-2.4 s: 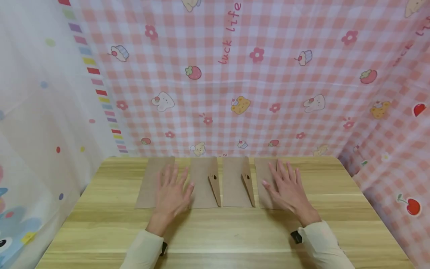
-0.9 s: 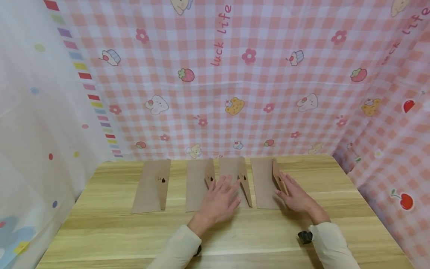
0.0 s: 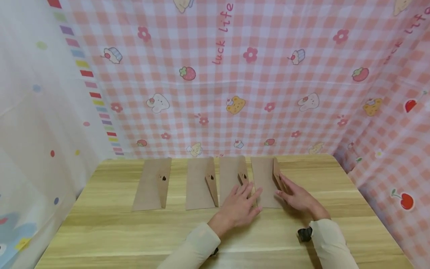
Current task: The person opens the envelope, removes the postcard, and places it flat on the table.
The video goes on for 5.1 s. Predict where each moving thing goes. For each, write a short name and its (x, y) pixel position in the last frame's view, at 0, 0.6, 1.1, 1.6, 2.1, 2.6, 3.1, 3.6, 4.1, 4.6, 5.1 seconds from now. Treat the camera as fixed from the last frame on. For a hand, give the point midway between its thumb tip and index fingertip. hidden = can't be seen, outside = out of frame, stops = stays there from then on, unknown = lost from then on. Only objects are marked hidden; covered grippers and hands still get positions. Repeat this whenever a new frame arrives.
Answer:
left hand: (259, 194) (265, 197) (268, 199) unknown
right hand: (274, 179) (274, 180) (274, 180) (274, 179) (275, 179) (275, 179) (276, 178) (278, 176) (279, 176) (286, 177) (289, 179)

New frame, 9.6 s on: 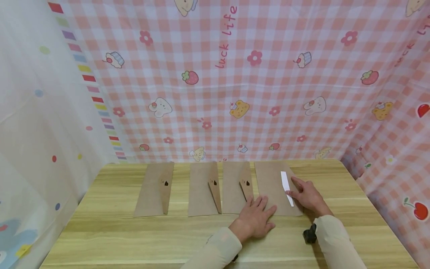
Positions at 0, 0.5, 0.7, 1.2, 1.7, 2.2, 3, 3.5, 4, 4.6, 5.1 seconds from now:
right hand: (285, 182) (286, 182) (287, 180) (289, 179) (286, 180) (288, 180) (289, 179) (291, 178) (294, 177) stops

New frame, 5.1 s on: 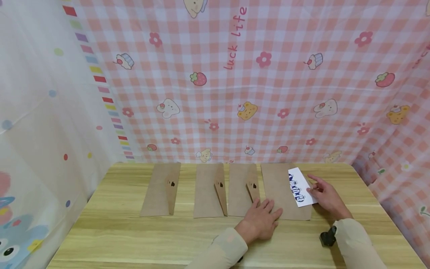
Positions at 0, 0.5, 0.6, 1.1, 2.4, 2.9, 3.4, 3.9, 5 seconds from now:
white postcard with blue print: (300, 188) (301, 188) (301, 188) (303, 189) (303, 189) (306, 190) (309, 190) (310, 190) (317, 191)
right hand: (303, 180) (304, 181) (304, 181) (306, 182) (304, 183) (309, 184) (311, 184) (313, 182) (318, 182)

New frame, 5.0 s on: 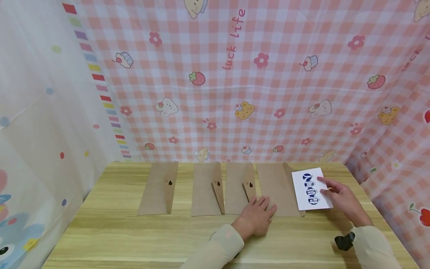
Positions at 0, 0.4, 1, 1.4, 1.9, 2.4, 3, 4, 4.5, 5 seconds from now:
white postcard with blue print: (312, 189) (312, 190) (312, 190) (312, 191) (312, 194) (312, 199) (312, 208) (311, 221) (311, 227) (309, 231)
right hand: (313, 181) (313, 181) (314, 182) (314, 182) (314, 184) (313, 189) (311, 198) (312, 211) (312, 216) (311, 221)

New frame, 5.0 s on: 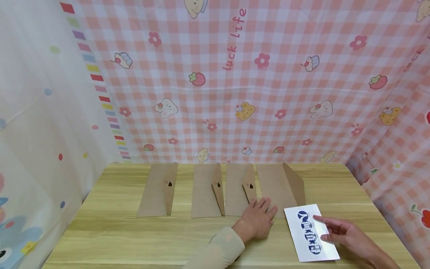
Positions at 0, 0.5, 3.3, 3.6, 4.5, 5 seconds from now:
white postcard with blue print: (310, 232) (310, 236) (301, 246) stops
right hand: (312, 222) (310, 226) (303, 233) (303, 232) (303, 229) (302, 227)

